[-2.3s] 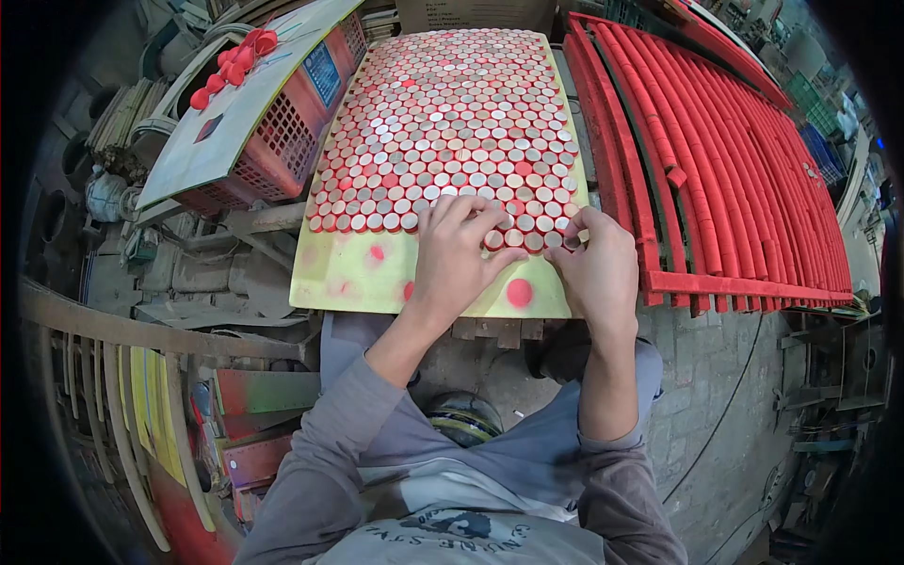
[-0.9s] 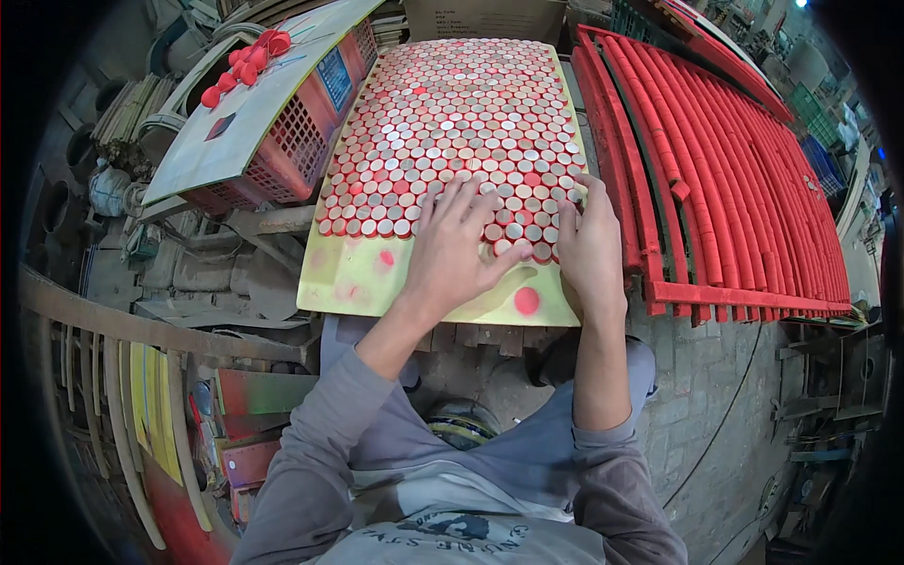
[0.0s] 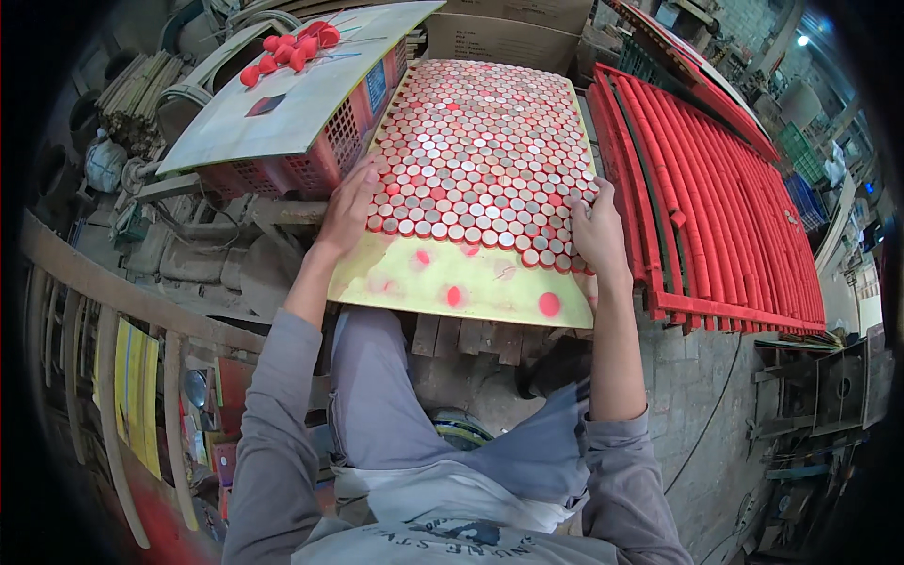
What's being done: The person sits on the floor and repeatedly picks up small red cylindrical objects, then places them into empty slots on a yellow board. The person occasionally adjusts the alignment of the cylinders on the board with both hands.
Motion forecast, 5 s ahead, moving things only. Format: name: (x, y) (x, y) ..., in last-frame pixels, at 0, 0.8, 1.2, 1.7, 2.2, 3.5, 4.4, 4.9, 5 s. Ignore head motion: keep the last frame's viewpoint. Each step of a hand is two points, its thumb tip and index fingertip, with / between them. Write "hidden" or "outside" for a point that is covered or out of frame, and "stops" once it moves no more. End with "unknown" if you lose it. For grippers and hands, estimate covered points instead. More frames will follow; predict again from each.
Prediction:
short stack of red discs: (678, 219) (678, 219) (678, 219) (677, 219) (677, 218) hidden (524, 192) (510, 188) (510, 188)
long stack of red discs: hidden hidden hidden hidden hidden (665, 207) (501, 173) (449, 165) (449, 165)
stack of red discs: hidden hidden hidden hidden hidden (645, 177) (439, 207) (493, 245) (499, 260)
left hand: (372, 173)/(381, 164) (404, 182)/(416, 155) (406, 184)/(411, 143) (575, 436)/(608, 419) (551, 403)/(580, 389) (572, 255)/(577, 211) (449, 216)/(449, 191) (492, 260)/(498, 232) (493, 273)/(502, 247)
right hand: (574, 197)/(596, 182) (505, 191)/(527, 156) (497, 192)/(514, 160) (703, 142)/(719, 132) (670, 220)/(681, 218) (655, 181)/(662, 214) (508, 153)/(524, 163) (498, 264)/(508, 228) (501, 278)/(510, 243)

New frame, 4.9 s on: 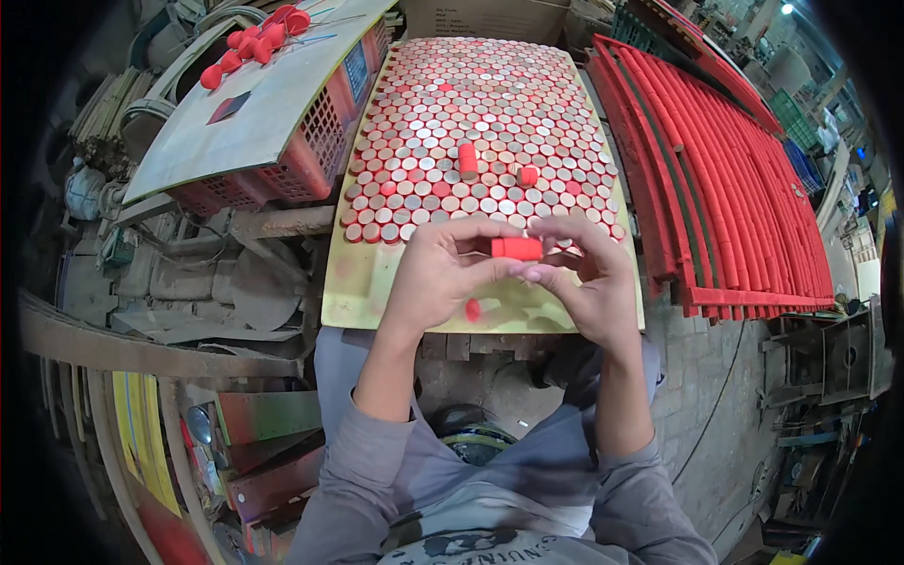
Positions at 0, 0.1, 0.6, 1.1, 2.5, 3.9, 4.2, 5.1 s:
long stack of red discs: (468, 160) (468, 160) (468, 160) (337, 178) (524, 143) stops
stack of red discs: (517, 249) (526, 266) (391, 211) (398, 231) (306, 263) (447, 289) (517, 332) (506, 282)
red disc with silver top: hidden hidden (476, 320) (476, 320) (476, 320) hidden (558, 358) (540, 274)
left hand: (518, 267)/(520, 232) (520, 283)/(527, 249) (405, 202)/(403, 189) (426, 238)/(429, 229) (318, 241)/(324, 246) (479, 275)/(482, 278) (554, 349)/(552, 342) (507, 290)/(507, 262)
right hand: (525, 272)/(534, 228) (530, 288)/(537, 246) (453, 205)/(455, 184) (356, 184)/(354, 173) (469, 416)/(479, 409) (484, 418)/(481, 404) (554, 370)/(558, 346) (532, 291)/(550, 266)

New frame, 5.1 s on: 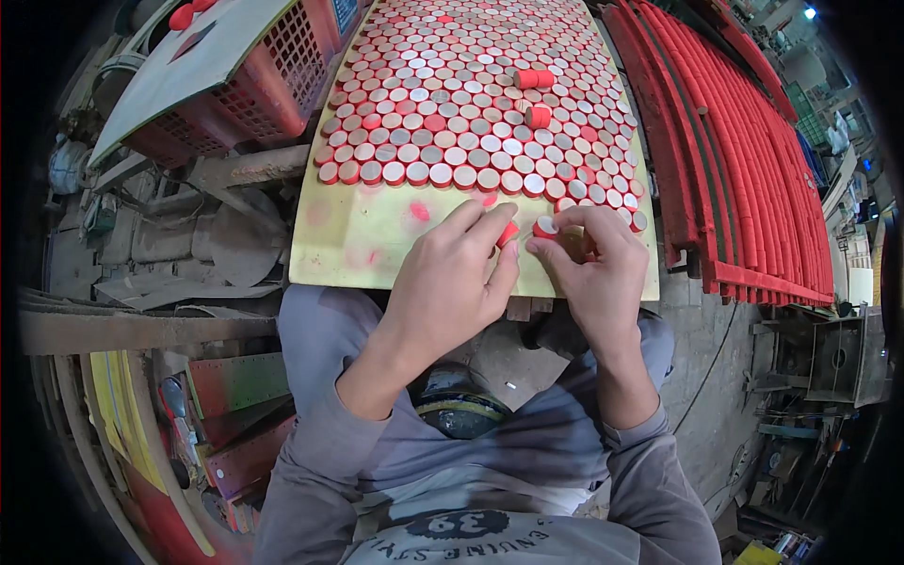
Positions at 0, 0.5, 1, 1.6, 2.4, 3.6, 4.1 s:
stack of red discs: (506, 233) (488, 225) (517, 214) (453, 175) (472, 228) (555, 277) (554, 287)
red disc with silver top: (545, 227) (542, 213) (546, 204) stops
left hand: (507, 243)/(509, 210) (497, 238)/(488, 214) (516, 229)/(510, 206) (447, 190)/(444, 160) (503, 223)/(493, 175) (543, 292)/(550, 261) (544, 296)/(555, 270)
right hand: (535, 246)/(558, 218) (541, 232)/(562, 227) (552, 224)/(582, 222) (475, 280)/(510, 221) (539, 347)/(551, 313) (555, 301)/(565, 256) (551, 309)/(568, 273)

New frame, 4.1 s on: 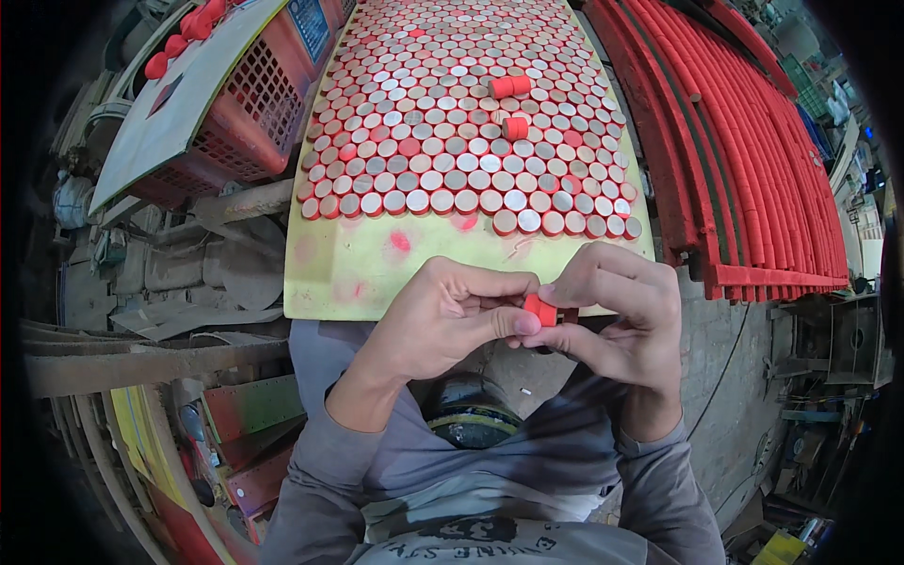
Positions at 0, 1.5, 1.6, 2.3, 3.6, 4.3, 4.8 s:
stack of red discs: (540, 311) (455, 236) (453, 232) (471, 222) (480, 220) stops
red disc with pale top: hidden (481, 261) (480, 261) (483, 251) (454, 238) (453, 222) (457, 220)
left hand: (530, 320)/(543, 290) (450, 244)/(443, 226) (447, 242)/(440, 223) (458, 242)/(451, 201) (447, 253)/(429, 189) (442, 243)/(419, 188) (435, 235)/(423, 186)
right hand: (536, 334)/(550, 297) (493, 272)/(494, 261) (491, 277)/(491, 265) (501, 281)/(516, 273) (485, 295)/(494, 280) (482, 298)/(493, 278) (489, 294)/(498, 275)

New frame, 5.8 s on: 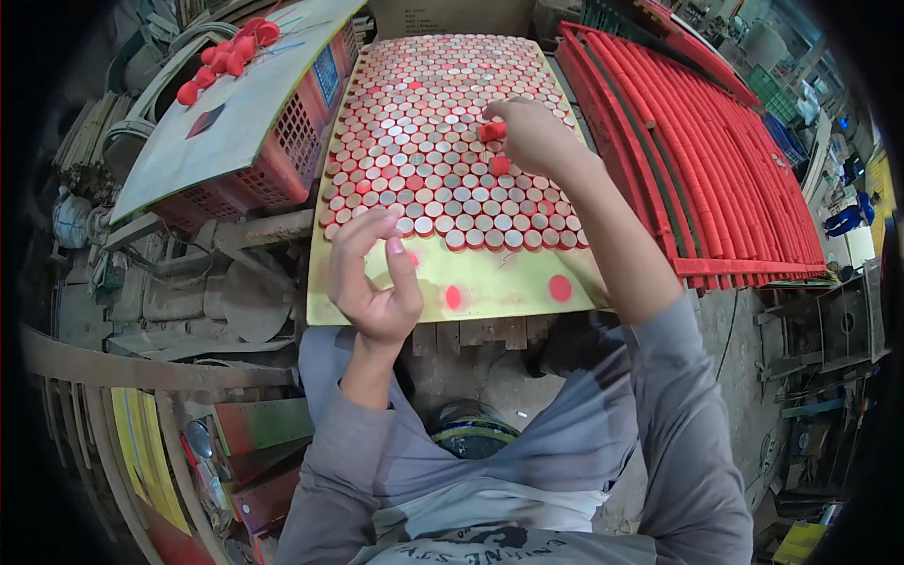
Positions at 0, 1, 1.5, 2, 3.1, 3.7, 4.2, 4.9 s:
long stack of red discs: (492, 131) (514, 285) (529, 297) (560, 321) (437, 221) (517, 206) (451, 241) (378, 241)
left hand: (381, 240)/(378, 217) (512, 303)/(514, 264) (531, 312)/(533, 270) (522, 353)/(538, 287) (423, 268)/(407, 247) (416, 250)/(384, 215) (407, 256)/(383, 221) (382, 257)/(364, 233)
right hand: (496, 144)/(489, 123) (534, 294)/(528, 263) (548, 312)/(538, 269) (572, 360)/(556, 301) (443, 238)/(433, 219) (510, 228)/(512, 203) (457, 258)/(449, 236) (385, 249)/(389, 227)

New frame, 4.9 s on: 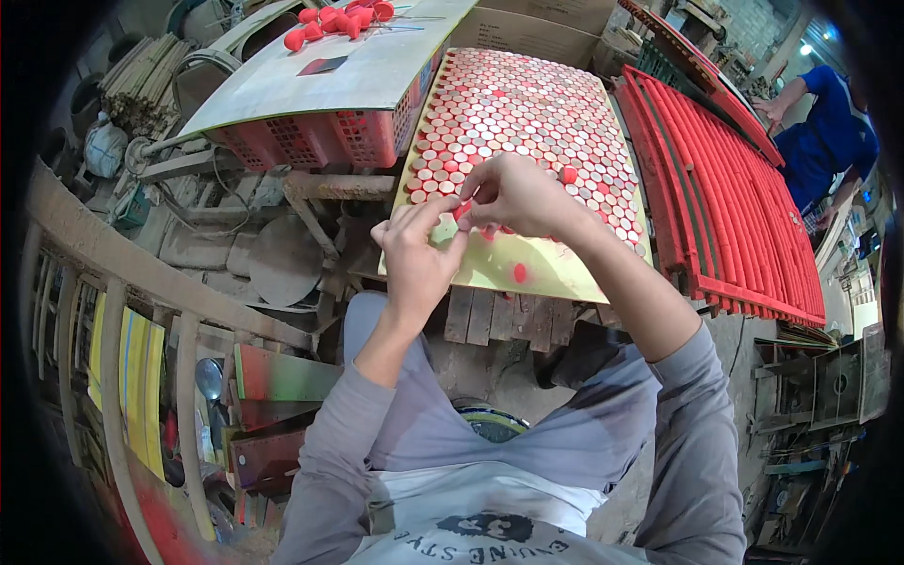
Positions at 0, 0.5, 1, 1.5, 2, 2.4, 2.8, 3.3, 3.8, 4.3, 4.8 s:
short stack of red discs: (568, 175) (568, 175) (568, 175) (568, 175) (570, 174) (563, 166) (461, 241) (427, 245) (420, 229) (426, 216) (410, 213)
long stack of red discs: (463, 212) (508, 187) (500, 194) (462, 214) hidden hidden hidden hidden hidden hidden hidden
left hand: (464, 226)/(454, 201) (470, 235)/(461, 212) (466, 228)/(454, 188) (445, 231)/(429, 192) (457, 227)/(437, 185) (446, 228)/(426, 189) (460, 257)/(450, 231) (438, 258)/(432, 229) (427, 241)/(414, 209) (430, 228)/(400, 189) (422, 223)/(396, 187)
right hand: (470, 220)/(474, 203) (500, 199)/(507, 191) (505, 203)/(504, 192) (465, 221)/(464, 204) (554, 168)/(556, 150) (560, 181)/(553, 158) (464, 249)/(463, 231) (458, 243)/(463, 234) (456, 224)/(458, 196) (463, 228)/(472, 209) (451, 224)/(459, 207)

